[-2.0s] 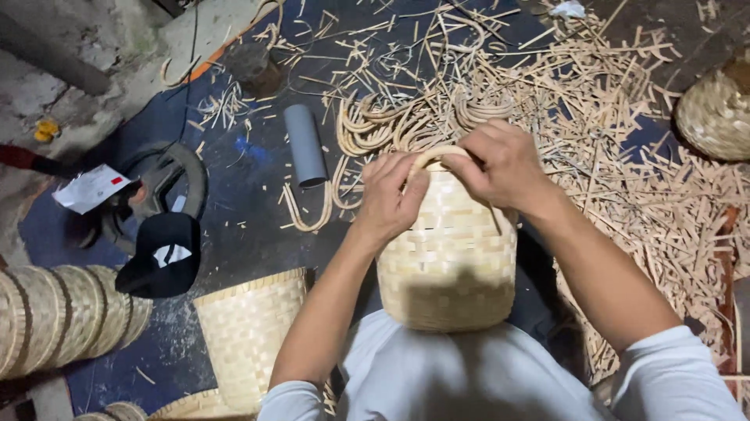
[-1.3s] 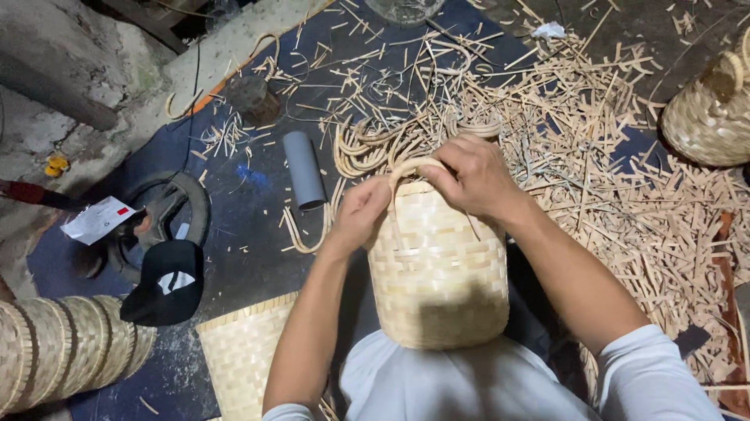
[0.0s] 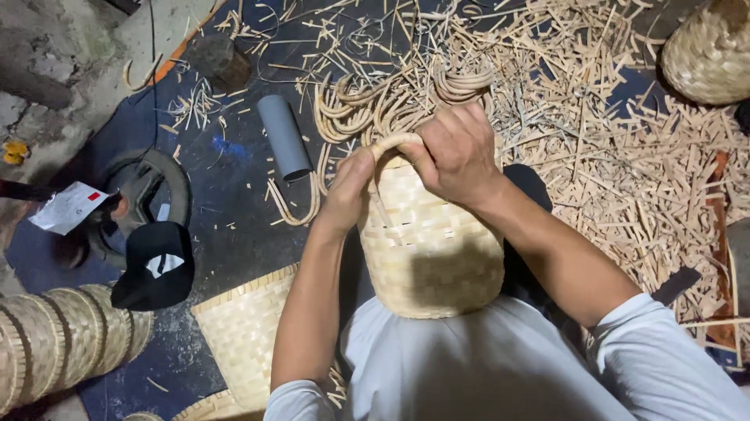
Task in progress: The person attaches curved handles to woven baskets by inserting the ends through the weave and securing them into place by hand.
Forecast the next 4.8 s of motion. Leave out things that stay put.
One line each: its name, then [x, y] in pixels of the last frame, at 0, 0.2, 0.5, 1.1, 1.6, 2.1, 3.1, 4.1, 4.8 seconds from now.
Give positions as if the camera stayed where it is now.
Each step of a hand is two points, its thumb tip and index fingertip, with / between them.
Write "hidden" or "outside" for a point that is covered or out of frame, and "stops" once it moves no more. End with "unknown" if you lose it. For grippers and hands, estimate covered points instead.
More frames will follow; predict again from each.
woven bamboo basket: [430, 240] [436, 243] [443, 242] [441, 237] [450, 193] [461, 211] [458, 202] [454, 201] [472, 195]
curved rattan handle: [396, 140] [404, 141] [414, 136] [417, 140] [344, 165] [363, 224] [372, 204] [365, 191] [376, 204]
left hand: [368, 156]/[399, 146] [376, 147]/[391, 157] [383, 149]/[389, 165] [387, 146]/[399, 155] [333, 180]/[356, 172] [367, 234]/[363, 230] [389, 218]/[365, 206] [394, 249]/[392, 230] [417, 255]/[414, 242]
right hand: [399, 145]/[425, 143] [409, 145]/[437, 143] [413, 146]/[456, 141] [419, 148]/[459, 156] [555, 145]/[536, 127] [523, 164]/[494, 145] [499, 153]/[474, 144] [482, 131]/[458, 130] [510, 130]/[480, 128]

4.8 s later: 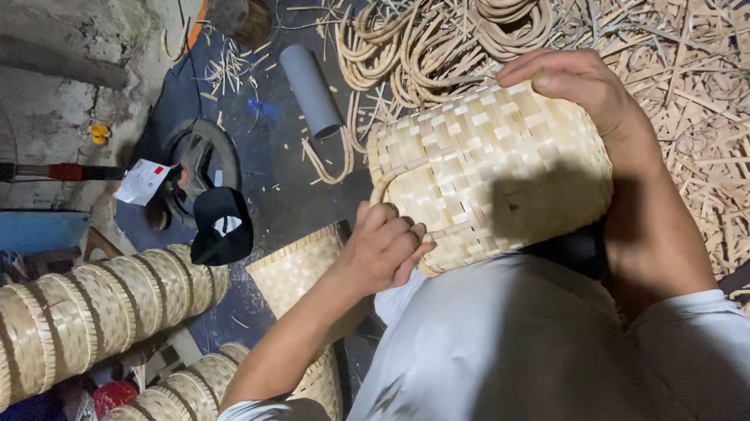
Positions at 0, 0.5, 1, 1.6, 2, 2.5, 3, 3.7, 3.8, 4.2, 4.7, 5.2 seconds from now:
curved rattan handle: [379, 193] [384, 207] [391, 225] [407, 208] [410, 207] [414, 192] [379, 202] [385, 205] [384, 202] [383, 192] [388, 192] [394, 202]
left hand: [429, 245]/[422, 234] [435, 254]/[429, 249] [399, 235]/[379, 212] [405, 229]/[391, 220] [406, 223]/[396, 220] [413, 193]/[402, 196] [421, 227]/[384, 182] [355, 161]/[403, 150] [362, 156]/[406, 145] [362, 144]/[405, 131] [368, 137]/[414, 126] [378, 150]/[423, 142]
right hand: [540, 85]/[501, 83] [548, 100]/[512, 92] [583, 147]/[550, 124] [556, 149]/[521, 125] [553, 151]/[518, 127] [562, 140]/[528, 121] [549, 100]/[515, 88] [551, 110]/[518, 97] [544, 106]/[514, 93] [548, 94]/[516, 84] [568, 92]/[531, 79] [577, 110]/[537, 92]

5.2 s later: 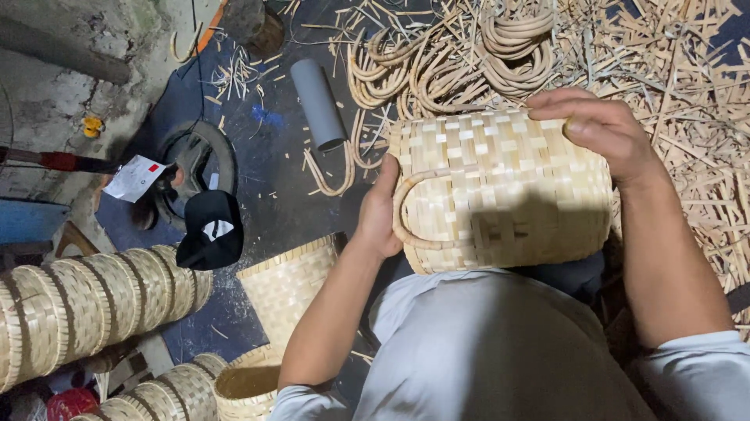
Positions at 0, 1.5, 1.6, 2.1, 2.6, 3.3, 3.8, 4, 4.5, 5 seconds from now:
woven bamboo basket: [499, 191] [484, 195] [485, 196] [487, 196] [484, 199] [495, 180] [370, 260] [380, 240] [392, 231] [400, 235]
curved rattan handle: [398, 208] [394, 212] [394, 212] [402, 210] [410, 210] [395, 194] [373, 200] [373, 197] [387, 174] [372, 146]
left hand: [389, 156]/[430, 154] [418, 199]/[385, 167] [415, 199]/[379, 164] [405, 216]/[395, 207] [407, 221]/[399, 216] [393, 212]/[407, 182] [350, 231]/[346, 174] [360, 226]/[332, 184] [369, 200]/[357, 171] [343, 208]/[341, 152]
right hand: [575, 136]/[540, 117] [553, 168]/[527, 145] [553, 169]/[528, 146] [552, 175]/[529, 152] [535, 179]/[515, 158] [585, 127]/[559, 111] [408, 182]/[390, 168] [403, 184]/[390, 175] [422, 158]/[414, 153] [406, 135]/[391, 124]

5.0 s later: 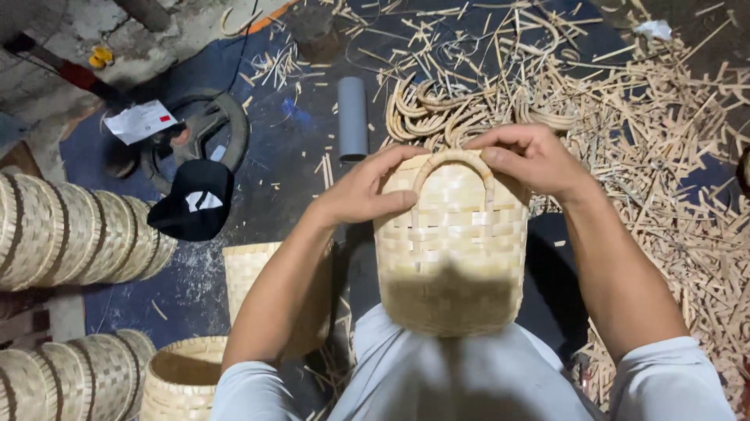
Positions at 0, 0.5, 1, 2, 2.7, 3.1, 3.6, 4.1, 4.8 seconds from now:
woven bamboo basket: [451, 242] [450, 243] [443, 238] [492, 182] [551, 193] [574, 206] [575, 216] [587, 223] [575, 215]
curved rattan handle: [454, 157] [452, 158] [450, 155] [409, 146] [455, 163] [470, 178] [472, 189] [471, 206] [470, 193]
left hand: [418, 199]/[425, 153] [414, 212]/[427, 152] [412, 211]/[427, 148] [414, 192]/[405, 161] [472, 218]/[446, 179] [493, 234]/[464, 193] [496, 243]/[469, 207] [498, 260]/[471, 221] [493, 248]/[471, 215]
right hand: [484, 158]/[468, 147] [491, 201]/[468, 143] [490, 198]/[471, 144] [600, 159]/[561, 157] [657, 180]/[613, 170] [672, 191]/[628, 179] [669, 199]/[629, 186] [671, 220]/[647, 193] [652, 199]/[631, 181]

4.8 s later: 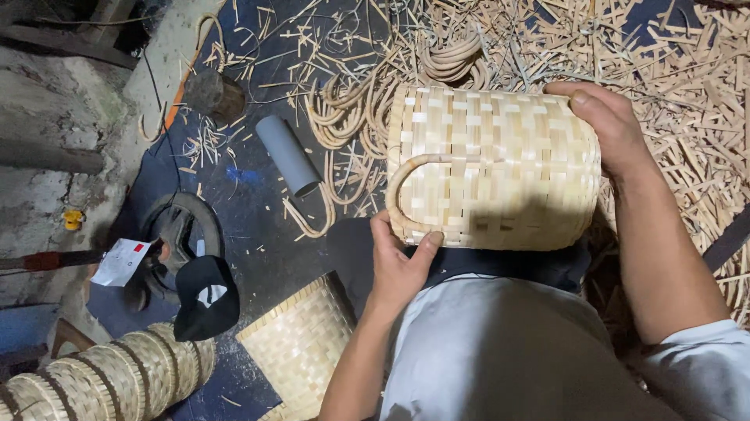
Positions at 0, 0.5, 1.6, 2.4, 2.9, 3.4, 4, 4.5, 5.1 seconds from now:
woven bamboo basket: [493, 167] [503, 169] [480, 165] [593, 172] [588, 104] [557, 135] stops
woven bamboo basket: [296, 341] [296, 341] [296, 341] [296, 341] [275, 387] [302, 330] [292, 344] [279, 316] [284, 273]
curved rattan handle: [336, 201] [336, 201] [336, 201] [336, 201] [336, 201] [336, 201] [293, 214] [297, 219] [351, 206]
left hand: [437, 233]/[405, 210] [413, 207]/[413, 189] [402, 212]/[399, 194] [577, 298]/[607, 274] [344, 307]/[316, 293] [298, 353]/[256, 367] [275, 334]/[229, 334] [231, 319]/[224, 326] [191, 342]/[209, 322]
right hand: [576, 102]/[552, 89] [581, 98]/[558, 90] [573, 118]/[556, 91] [668, 222]/[658, 193] [685, 100]/[695, 89] unknown

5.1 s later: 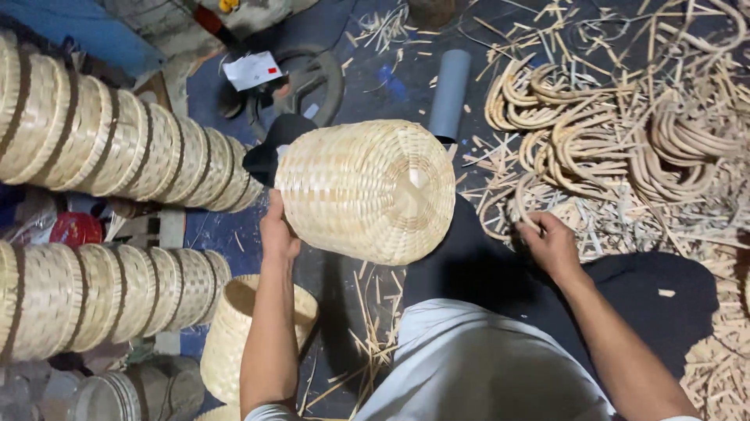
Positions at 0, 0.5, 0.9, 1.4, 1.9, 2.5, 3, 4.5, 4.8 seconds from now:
woven bamboo basket: [366, 191] [411, 225] [416, 227] [416, 235] [417, 258] [404, 290] [400, 308] [481, 301] [479, 303]
curved rattan handle: [519, 201] [485, 195] [493, 227] [534, 248] [617, 140] [520, 142] [556, 165] [517, 136] [515, 143]
left hand: [275, 192]/[295, 186] [319, 212]/[326, 202] [329, 191]/[325, 194] [358, 179]/[355, 188] [400, 185]/[384, 184] [438, 200]/[428, 184] [473, 224]/[465, 189] [474, 249]/[464, 179] [473, 253]/[464, 181]
right hand: [518, 227]/[523, 219] [469, 249]/[488, 182] [462, 279]/[487, 233] [496, 285]/[510, 265] [636, 148]/[619, 141] [494, 162]/[485, 154] [534, 186]/[521, 176] [538, 161]/[541, 153] [533, 181]/[538, 167]

